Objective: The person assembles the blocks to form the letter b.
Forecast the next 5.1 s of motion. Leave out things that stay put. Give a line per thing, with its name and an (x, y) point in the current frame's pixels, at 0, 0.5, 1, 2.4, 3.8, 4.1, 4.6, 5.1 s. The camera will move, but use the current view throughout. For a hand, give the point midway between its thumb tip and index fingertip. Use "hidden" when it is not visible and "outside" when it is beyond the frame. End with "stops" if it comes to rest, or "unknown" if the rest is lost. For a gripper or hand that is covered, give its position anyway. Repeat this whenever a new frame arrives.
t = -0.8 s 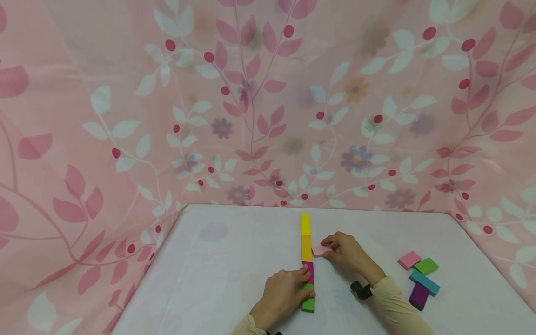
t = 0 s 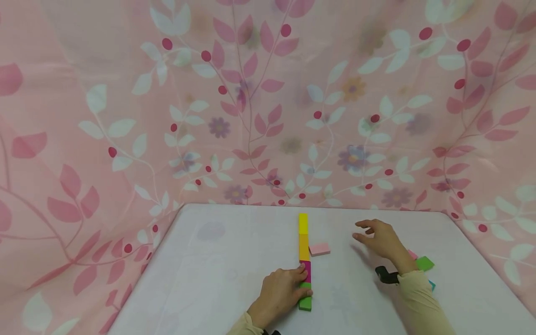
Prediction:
darker pink block: (412, 255) (403, 261) (402, 262) (378, 249) (350, 249) (347, 250) (341, 250) (340, 250)
right hand: (354, 232) (395, 249) (401, 251) (381, 254) (353, 253) (349, 253) (344, 253) (343, 252)

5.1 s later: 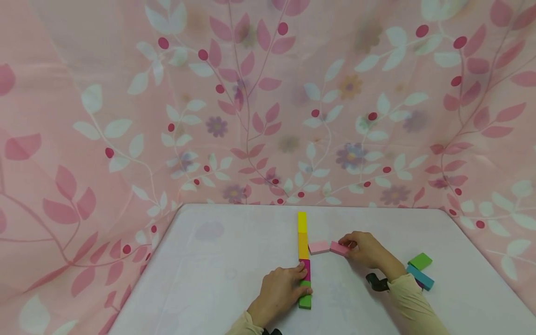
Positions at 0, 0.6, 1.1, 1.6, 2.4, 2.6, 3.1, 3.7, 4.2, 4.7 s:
green block: (420, 262) (420, 262) (420, 262) (422, 262) (424, 263) (425, 266) (419, 272) (395, 270) (386, 269) (376, 268)
right hand: (341, 250) (342, 251) (361, 242) unknown

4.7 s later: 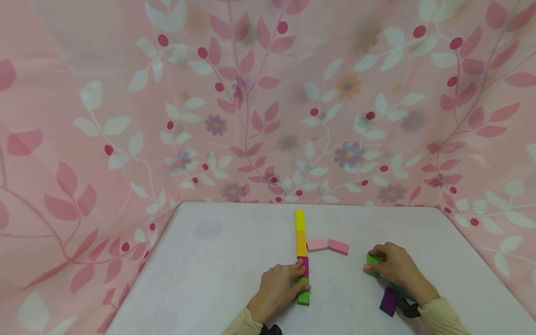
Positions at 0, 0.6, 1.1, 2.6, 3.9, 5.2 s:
green block: (373, 265) (360, 266) (355, 267) (354, 265) stops
purple block: (389, 301) (389, 301) (389, 301) (389, 301) (389, 301) (373, 294)
right hand: (366, 265) (353, 266) (348, 268) (347, 264) (369, 277) (373, 292)

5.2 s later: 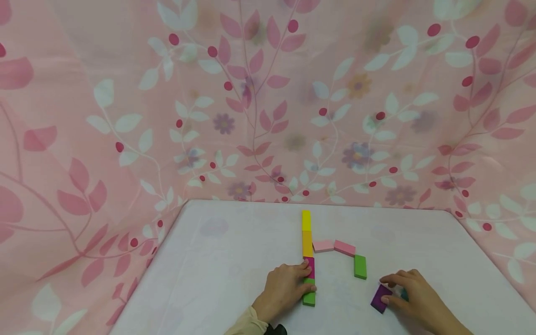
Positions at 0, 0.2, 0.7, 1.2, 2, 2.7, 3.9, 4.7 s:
purple block: (381, 298) (376, 297) (360, 294) (347, 292) (334, 290) (328, 289) stops
right hand: (381, 295) (375, 294) (360, 293) (349, 292) (335, 291) (329, 290) (328, 287) (406, 292)

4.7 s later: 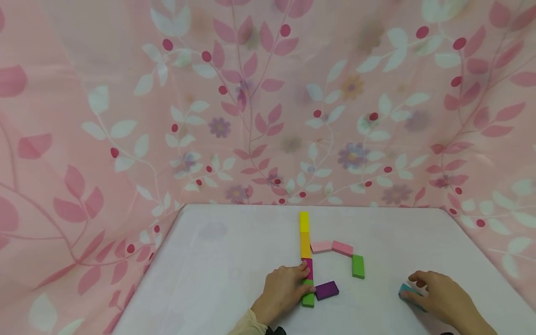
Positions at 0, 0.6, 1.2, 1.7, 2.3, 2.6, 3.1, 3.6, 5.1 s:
teal block: (410, 294) (391, 296) (386, 294) (368, 295) (353, 289) (350, 286) (347, 283) stops
right hand: (403, 290) (386, 302) (385, 296) (367, 298) (353, 292) (349, 290) (348, 288) (334, 288) (332, 293)

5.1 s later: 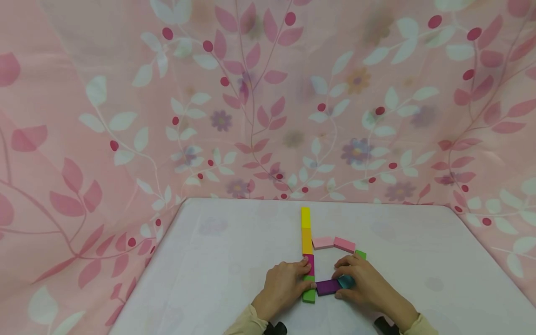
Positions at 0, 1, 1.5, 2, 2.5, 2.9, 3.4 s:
left hand: (315, 278) (314, 278) (314, 277) (314, 278) (314, 278) (313, 274) (286, 249)
right hand: (333, 291) (363, 260) (361, 263) (366, 258) (379, 252) stops

